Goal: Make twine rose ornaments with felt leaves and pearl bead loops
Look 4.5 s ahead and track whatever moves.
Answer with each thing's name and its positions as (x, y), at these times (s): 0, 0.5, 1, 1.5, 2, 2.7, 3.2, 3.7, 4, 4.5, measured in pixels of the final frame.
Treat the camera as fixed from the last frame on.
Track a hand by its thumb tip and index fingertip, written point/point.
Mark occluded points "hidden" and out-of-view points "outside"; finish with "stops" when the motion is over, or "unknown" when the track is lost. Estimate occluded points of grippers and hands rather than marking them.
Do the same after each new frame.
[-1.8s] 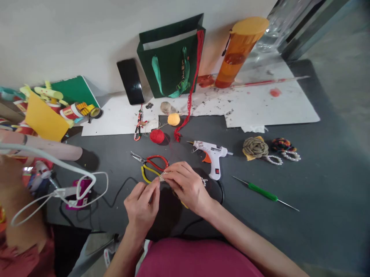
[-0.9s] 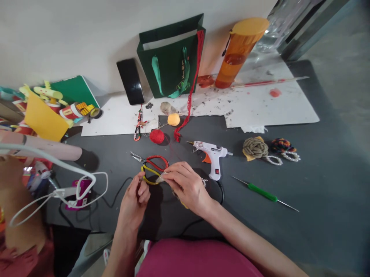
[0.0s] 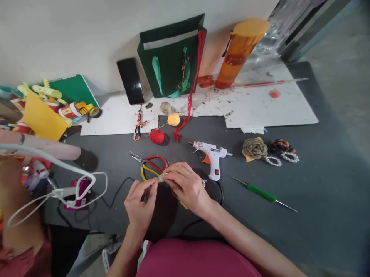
left hand: (155, 184)/(157, 181) (155, 186)/(159, 179) (156, 185)/(159, 179) (147, 180)/(151, 177) (143, 190)/(143, 198) (170, 189)/(172, 187) (166, 189)/(167, 190) (156, 181)/(157, 181) (156, 181)/(158, 182) (157, 184)/(159, 183)

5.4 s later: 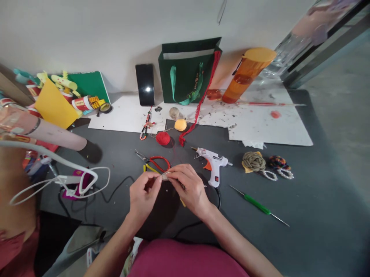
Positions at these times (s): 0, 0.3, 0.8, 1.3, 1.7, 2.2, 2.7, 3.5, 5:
left hand: (157, 176)/(158, 179) (147, 182)/(146, 173) (163, 187)/(164, 186) (160, 185)/(161, 182) (157, 186)/(159, 184) (156, 183)/(157, 185) (161, 177)/(161, 178) (161, 177)/(162, 177) (176, 200)/(175, 198)

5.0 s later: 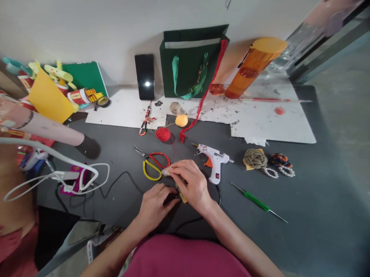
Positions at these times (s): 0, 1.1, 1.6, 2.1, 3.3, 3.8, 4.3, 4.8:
left hand: (176, 197)/(174, 194) (161, 174)/(164, 172) (154, 171)/(154, 167) (155, 173)/(156, 168) (161, 177)/(165, 175) (160, 173)/(163, 174) (150, 169)/(153, 170) (144, 168)/(148, 187)

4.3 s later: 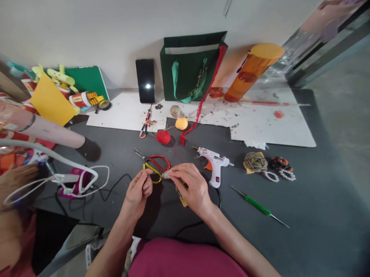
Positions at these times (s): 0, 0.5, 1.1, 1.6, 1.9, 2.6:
left hand: (150, 173)/(153, 173) (145, 171)/(148, 190) (162, 178)/(166, 176) (161, 181)/(167, 176) (150, 175)/(150, 166) (146, 172)/(147, 170)

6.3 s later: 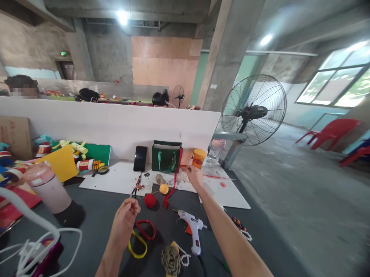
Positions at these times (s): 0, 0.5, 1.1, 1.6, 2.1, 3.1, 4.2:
left hand: (132, 202)/(133, 203) (139, 208)/(140, 207) (140, 207)/(140, 207) (141, 208)/(141, 207) (143, 208)/(143, 209) stops
right hand: (184, 168)/(185, 169) (179, 167)/(180, 166) (186, 167)/(188, 166) (187, 165)/(189, 164) (185, 167)/(187, 166) (182, 164)/(185, 163) (181, 160)/(184, 158)

